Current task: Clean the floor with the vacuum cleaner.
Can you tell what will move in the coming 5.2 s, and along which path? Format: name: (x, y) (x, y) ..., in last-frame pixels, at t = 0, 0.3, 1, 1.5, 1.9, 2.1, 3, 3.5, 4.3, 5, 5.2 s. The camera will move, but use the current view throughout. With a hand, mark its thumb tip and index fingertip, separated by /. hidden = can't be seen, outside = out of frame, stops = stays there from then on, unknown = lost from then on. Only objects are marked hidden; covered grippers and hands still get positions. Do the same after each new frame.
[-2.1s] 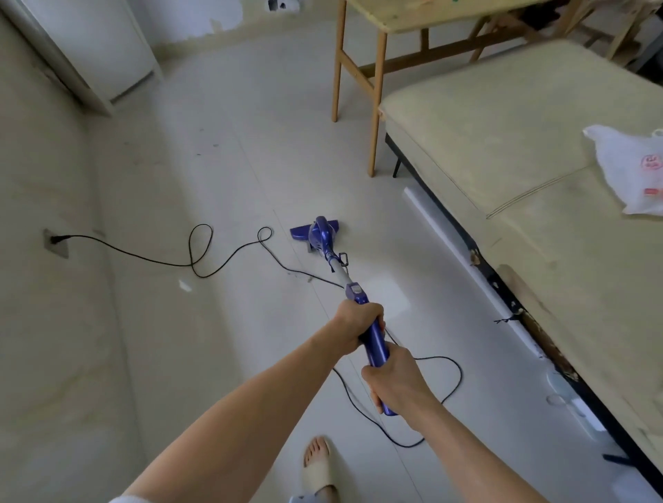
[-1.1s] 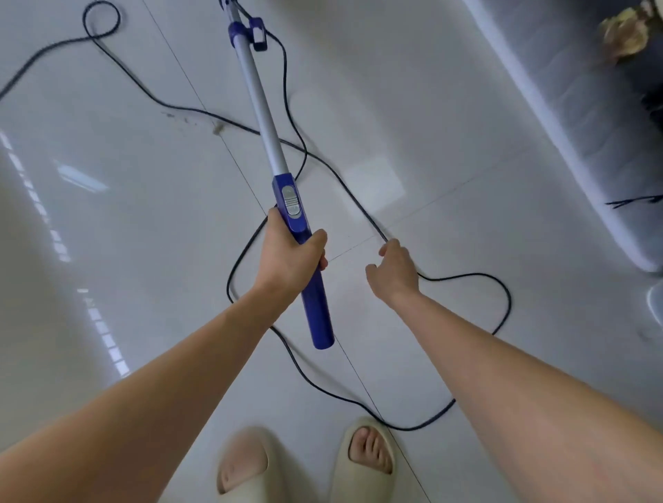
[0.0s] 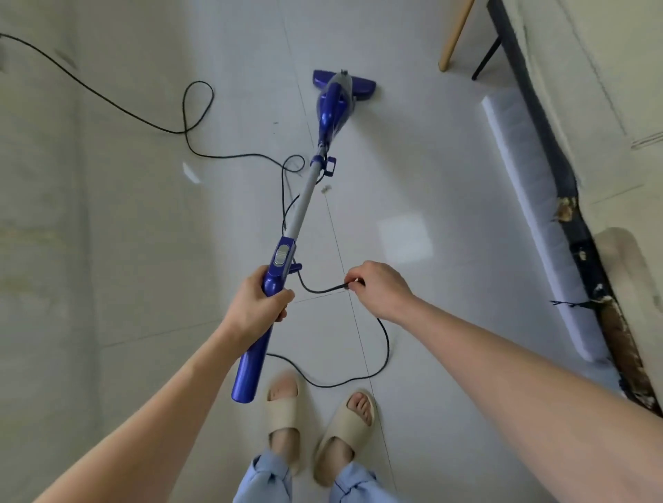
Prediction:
blue stick vacuum cleaner: (301, 207) (257, 263) outside outside outside hidden hidden hidden outside hidden hidden
black power cord: (344, 285) (338, 380) outside (197, 310) stops
left hand: (287, 294)/(287, 284) (232, 381)/(229, 377) outside outside outside outside unknown
right hand: (354, 278)/(344, 283) (341, 405)/(332, 411) outside unknown

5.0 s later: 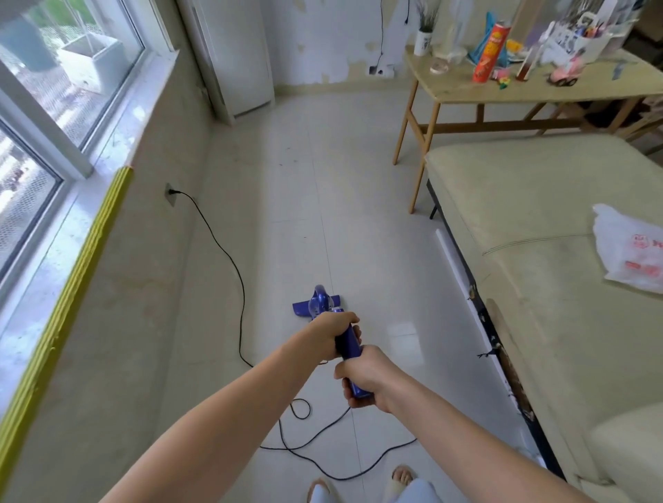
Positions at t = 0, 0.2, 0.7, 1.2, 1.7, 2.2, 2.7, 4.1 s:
blue stick vacuum cleaner: (335, 308) (325, 285) (359, 211) (352, 166) (309, 144) (316, 142) (375, 150) (302, 133)
left hand: (360, 326)/(356, 327) (344, 303)/(342, 305) (371, 221)/(372, 223) (366, 177)/(365, 178) (325, 153)/(323, 156) (333, 151)/(333, 150) (393, 152)/(392, 157) (322, 135)/(320, 139)
right hand: (339, 375)/(339, 363) (325, 347)/(323, 336) (377, 249)/(371, 246) (377, 193)/(372, 194) (332, 166)/(329, 167) (343, 162)/(339, 162) (412, 166)/(406, 168) (335, 146)/(332, 148)

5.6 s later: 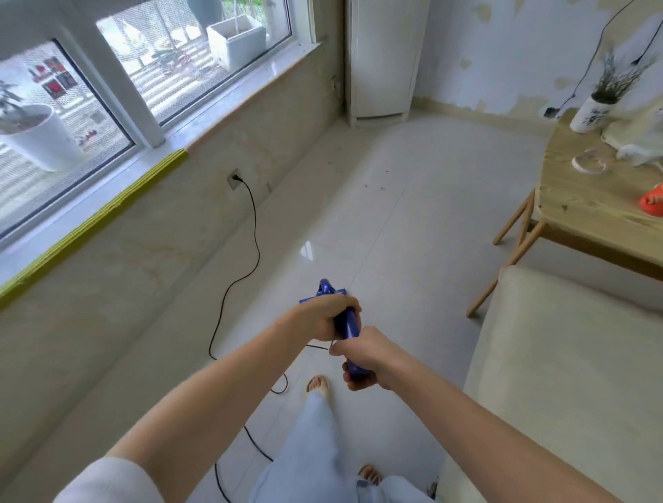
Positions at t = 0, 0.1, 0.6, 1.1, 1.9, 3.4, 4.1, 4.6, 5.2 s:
blue stick vacuum cleaner: (345, 322) (332, 329) (319, 269) (306, 196) (322, 135) (362, 221) (384, 277) (387, 254) (416, 263)
left hand: (361, 315)/(358, 317) (347, 324)/(344, 324) (329, 292)/(329, 291) (321, 212)/(317, 211) (333, 148)/(332, 148) (402, 232)/(398, 230) (395, 275)/(394, 273) (399, 255)/(398, 249) (423, 262)/(420, 256)
right hand: (335, 352)/(342, 345) (318, 364)/(323, 356) (308, 328)/(309, 317) (300, 235)/(303, 231) (327, 162)/(326, 162) (386, 260)/(395, 256) (367, 303)/(372, 295) (375, 275)/(379, 270) (408, 287)/(411, 279)

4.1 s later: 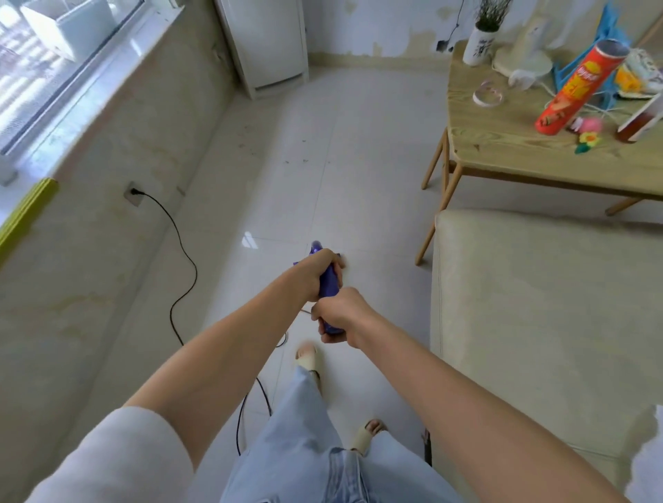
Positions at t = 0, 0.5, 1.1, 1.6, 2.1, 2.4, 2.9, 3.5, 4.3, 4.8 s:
blue stick vacuum cleaner: (327, 280) (325, 249) (356, 252) (294, 155) (289, 105) (284, 75) (252, 55) (220, 45) (218, 43) (245, 49)
left hand: (339, 271)/(336, 272) (337, 246)/(334, 241) (362, 246)/(359, 242) (323, 171)/(321, 168) (317, 119)/(317, 114) (306, 89)/(306, 85) (268, 69)/(267, 64) (235, 58)/(234, 55) (234, 54)/(232, 50) (261, 63)/(260, 60)
right hand: (318, 317)/(320, 307) (318, 279)/(321, 270) (354, 284)/(355, 273) (313, 194)/(315, 190) (317, 130)/(317, 128) (310, 102)/(308, 104) (270, 80)/(271, 85) (235, 69)/(236, 73) (234, 66)/(236, 69) (262, 73)/(262, 77)

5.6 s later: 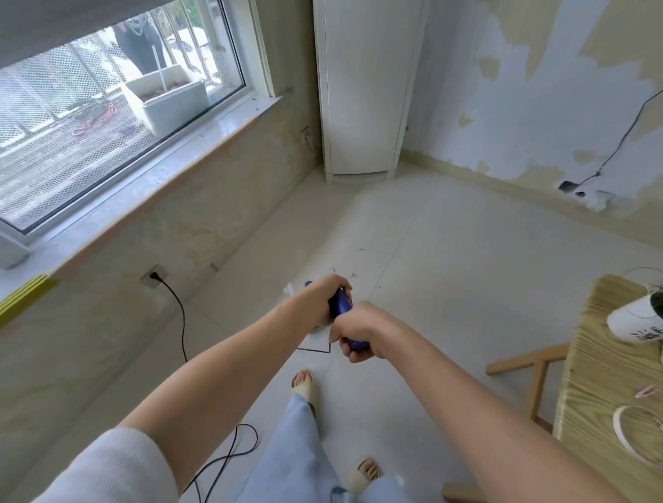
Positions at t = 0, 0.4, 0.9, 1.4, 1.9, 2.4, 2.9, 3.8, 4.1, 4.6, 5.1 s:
blue stick vacuum cleaner: (341, 304) (312, 266) (271, 187) (278, 173) (296, 199) (317, 258) (321, 304) (281, 181) (283, 170) (256, 168) (282, 156)
left hand: (350, 294)/(343, 295) (322, 259)/(317, 259) (287, 205)/(285, 202) (295, 188)/(293, 184) (317, 214)/(315, 210) (345, 276)/(345, 274) (325, 296)/(325, 292) (296, 198)/(295, 195) (299, 189)/(299, 185) (269, 171)/(263, 165) (297, 176)/(293, 169)
right hand: (338, 337)/(338, 331) (308, 294)/(307, 286) (275, 227)/(276, 222) (290, 210)/(292, 208) (315, 239)/(316, 237) (350, 307)/(349, 298) (334, 334)/(331, 322) (290, 218)/(294, 213) (291, 207)/(296, 202) (240, 183)/(246, 184) (279, 188)/(278, 189)

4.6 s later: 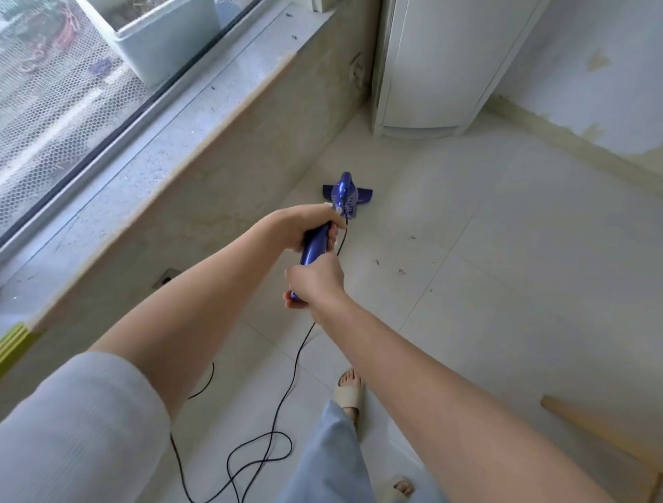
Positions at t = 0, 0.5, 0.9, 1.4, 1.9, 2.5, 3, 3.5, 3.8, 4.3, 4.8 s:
blue stick vacuum cleaner: (322, 234) (368, 213) (367, 188) (373, 209) (414, 356) outside outside (364, 501) (407, 370) (425, 294) (400, 389)
left hand: (341, 231)/(334, 226) (387, 241)/(385, 239) (383, 211)/(378, 209) (382, 240)/(385, 240) (431, 378)/(430, 381) outside outside outside (419, 396)/(415, 402) (435, 320)/(434, 321) (416, 421)/(412, 420)
right hand: (299, 278)/(305, 263) (368, 294)/(363, 286) (362, 259)/(363, 249) (374, 288)/(369, 280) (431, 461)/(423, 441) outside outside outside (385, 475)/(386, 448) (412, 378)/(412, 361) (383, 501)/(384, 472)

